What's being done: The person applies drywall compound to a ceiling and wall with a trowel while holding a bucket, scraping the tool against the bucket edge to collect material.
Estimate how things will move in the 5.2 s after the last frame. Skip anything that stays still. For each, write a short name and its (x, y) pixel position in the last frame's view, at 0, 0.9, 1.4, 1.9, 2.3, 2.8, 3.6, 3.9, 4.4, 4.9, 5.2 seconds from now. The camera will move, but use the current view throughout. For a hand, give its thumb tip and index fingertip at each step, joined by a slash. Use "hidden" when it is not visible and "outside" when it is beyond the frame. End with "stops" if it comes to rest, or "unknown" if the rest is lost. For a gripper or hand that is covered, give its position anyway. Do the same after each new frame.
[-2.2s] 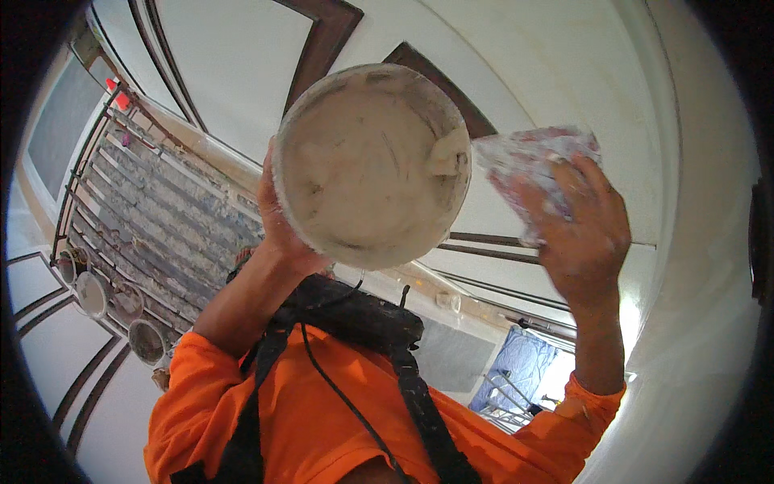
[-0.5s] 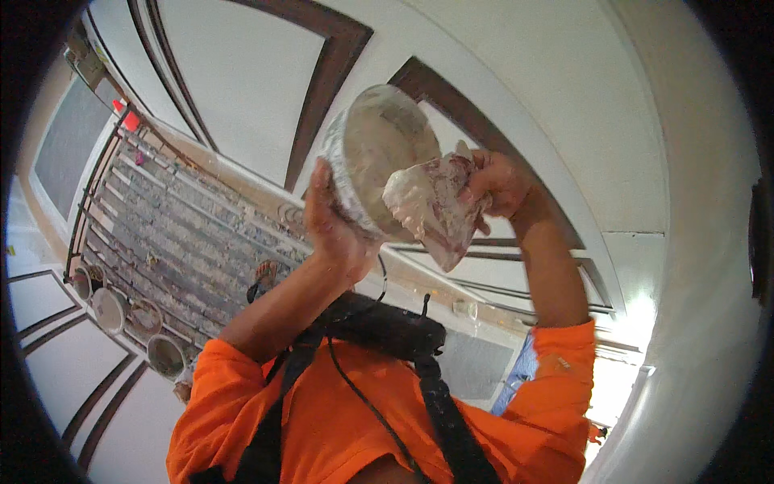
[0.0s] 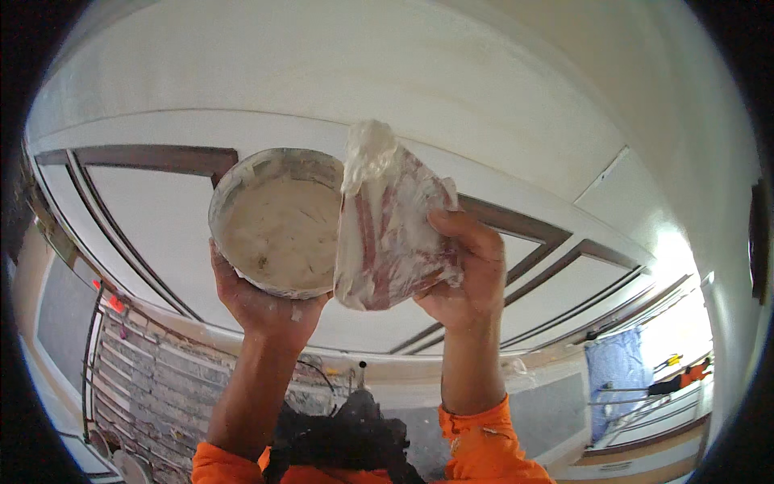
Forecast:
round tub of drywall compound: (281, 223) (277, 93) (260, 123) (325, 128) (189, 152) (349, 146) (339, 240) (349, 270) (346, 253) (295, 269) (279, 219)
red plaster-smeared scraper: (392, 224) (499, 55) (390, 51) (578, 141) (298, 27) (517, 163) (505, 304) (457, 338) (400, 283) (373, 280) (373, 198)
left hand: (217, 237)/(271, 192) (177, 139)/(248, 49) (169, 164)/(244, 65) (232, 151)/(309, 83) (111, 186)/(183, 114) (268, 148)/(343, 114) (260, 238)/(326, 209) (269, 264)/(332, 244) (263, 247)/(327, 220) (233, 277)/(289, 247) (209, 234)/(268, 185)
right hand: (438, 219)/(407, 183) (554, 81)/(507, 32) (441, 33)/outside (598, 171)/(578, 127) (363, 32)/(335, 13) (562, 191)/(549, 136) (540, 324)/(519, 287) (483, 307)/(480, 306) (442, 276)/(420, 272) (397, 251)/(370, 249) (438, 181)/(383, 158)

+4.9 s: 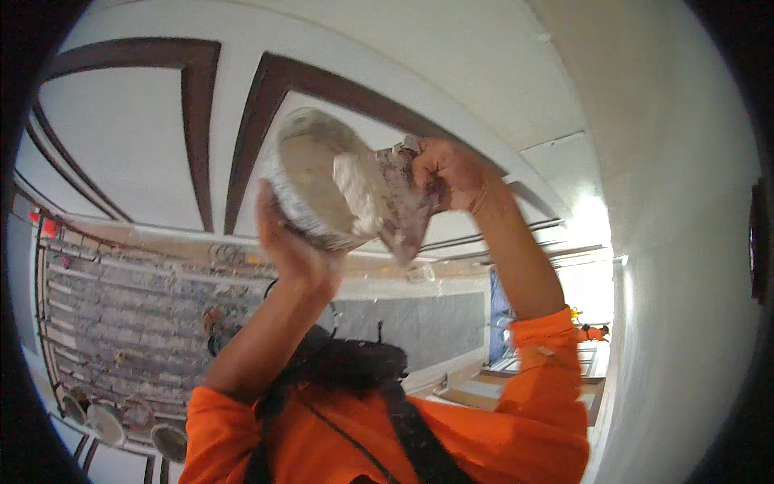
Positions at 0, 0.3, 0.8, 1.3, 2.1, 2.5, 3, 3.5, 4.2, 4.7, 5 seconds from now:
round tub of drywall compound: (319, 179) (318, 136) (431, 76) (375, 63) (470, 105) (471, 126) (426, 129) (346, 127) (349, 127) (283, 127) (262, 124)
red plaster-smeared scraper: (392, 197) (415, 140) (586, 102) (531, 67) (559, 144) (564, 181) (592, 204) (615, 196) (581, 149) (581, 137) (576, 189)
left hand: (261, 188)/(307, 156) (244, 146)/(307, 101) (355, 68)/(415, 26) (293, 85)/(364, 18) (419, 99)/(464, 79) (420, 107)/(466, 97) (373, 108)/(419, 96) (283, 115)/(331, 98) (293, 119)/(341, 107) (221, 132)/(261, 120) (199, 134)/(240, 121)
right hand: (417, 180)/(390, 172) (467, 146)/(435, 116) (602, 135)/(577, 83) (538, 78)/(523, 39) (578, 174)/(574, 152) (574, 213)/(569, 179) (587, 225)/(597, 194) (621, 224)/(622, 180) (597, 181)/(598, 158) (575, 150)/(593, 146) (574, 179)/(581, 180)

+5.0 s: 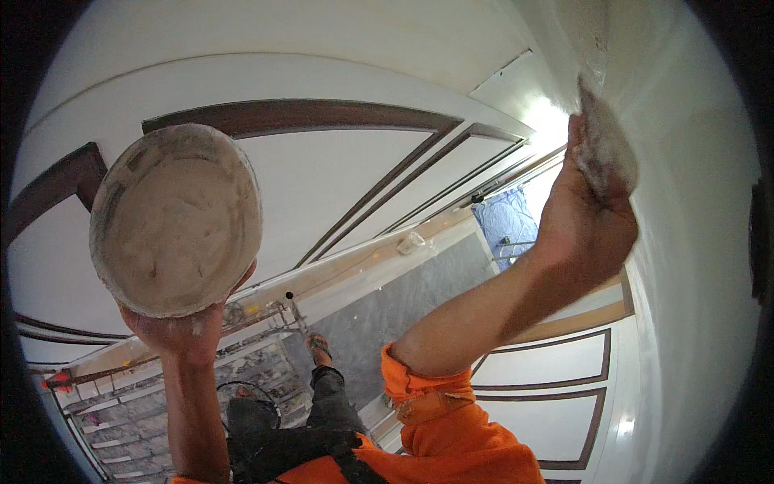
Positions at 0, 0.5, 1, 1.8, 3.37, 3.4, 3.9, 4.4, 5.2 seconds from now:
round tub of drywall compound: (175, 220) (114, 272) (117, 287) (90, 342) (89, 316) (92, 314) (88, 356) (91, 377) (75, 385)
red plaster-smeared scraper: (603, 143) (569, 36) (628, 65) outside (648, 74) (650, 100) outside (530, 135) hidden
left hand: (114, 283)/(151, 230) (134, 330)/(89, 290) (107, 350)/(111, 297) (138, 360)/(79, 367) (72, 383)/(74, 338) (73, 382)/(77, 335) (124, 396)/(81, 378) (93, 446)/(84, 392) unknown
right hand: (605, 134)/(599, 125) (420, 21)/(456, 18) (677, 140)/(632, 63) outside (660, 134)/(616, 51) (657, 155)/(623, 78) outside (496, 152)/(526, 128) unknown

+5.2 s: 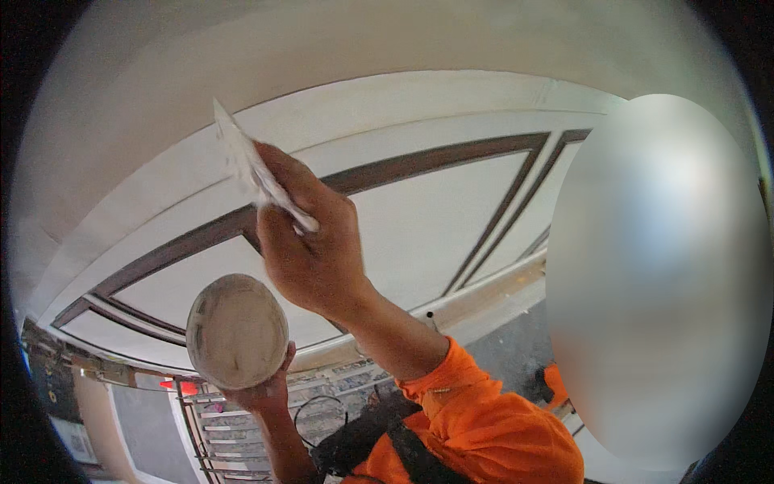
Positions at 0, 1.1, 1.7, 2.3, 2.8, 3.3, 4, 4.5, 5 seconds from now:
round tub of drywall compound: (237, 332) (267, 410) (286, 394) (278, 429) (286, 400) (264, 456) (207, 423) (186, 418) (198, 399)
red plaster-smeared scraper: (252, 169) (345, 104) (366, 84) (297, 99) (488, 81) (436, 96) (473, 95) (267, 119) (362, 89)
left hand: (227, 377)/(212, 347) (318, 420)/(253, 419) (341, 414)/(263, 414) (328, 461)/(272, 448) (329, 442)/(271, 420) outside/(244, 455) (249, 434)/(202, 436) (228, 440)/(178, 432) (200, 445)/(189, 403)
right hand: (269, 216)/(262, 152) (341, 129)/(352, 91) (359, 114)/(363, 78) (319, 89)/(289, 88) (511, 97)/(503, 73) (384, 130)/(484, 97) (449, 103)/(495, 95) (234, 174)/(295, 133) (353, 140)/(344, 122)

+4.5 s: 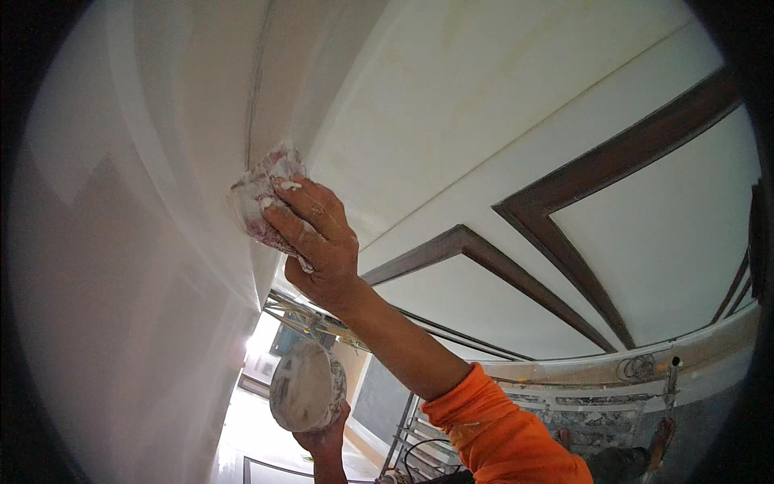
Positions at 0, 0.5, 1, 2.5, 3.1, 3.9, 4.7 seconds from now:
round tub of drywall compound: (307, 386) (322, 379) (337, 366) (311, 390) (316, 364) (289, 404) (308, 414)
red plaster-smeared scraper: (269, 200) (280, 146) (267, 102) (275, 175) hidden (265, 247) (284, 198)
left hand: (322, 413)/(299, 391) (296, 403)/(317, 379) (307, 387)/(331, 361) (318, 414)/(305, 395) (279, 395)/(306, 365) (277, 426)/(285, 406) (287, 439)/(302, 410)
right hand: (282, 238)/(265, 212) (286, 206)/(283, 188) (419, 54)/outside (287, 149)/(280, 145) unknown

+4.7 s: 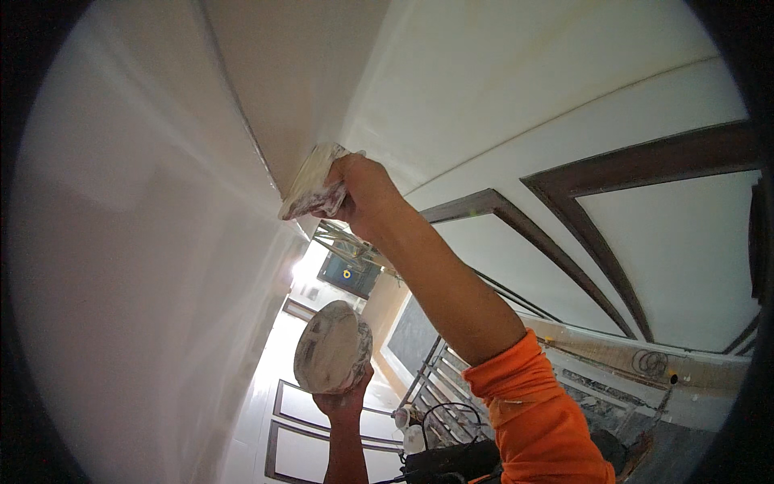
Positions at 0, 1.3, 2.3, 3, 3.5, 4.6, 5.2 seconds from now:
round tub of drywall compound: (333, 348) (380, 304) (368, 311) (334, 333) (332, 329) (361, 319) (364, 316)
red plaster-smeared scraper: (314, 184) hidden hidden (266, 147) (331, 210) (233, 55) (217, 38)
left hand: (312, 369)/(328, 345) (345, 325)/(376, 297) (328, 338)/(355, 311) (315, 355)/(328, 329) (325, 356)/(329, 328) (330, 347)/(351, 316) (339, 351)/(352, 314)

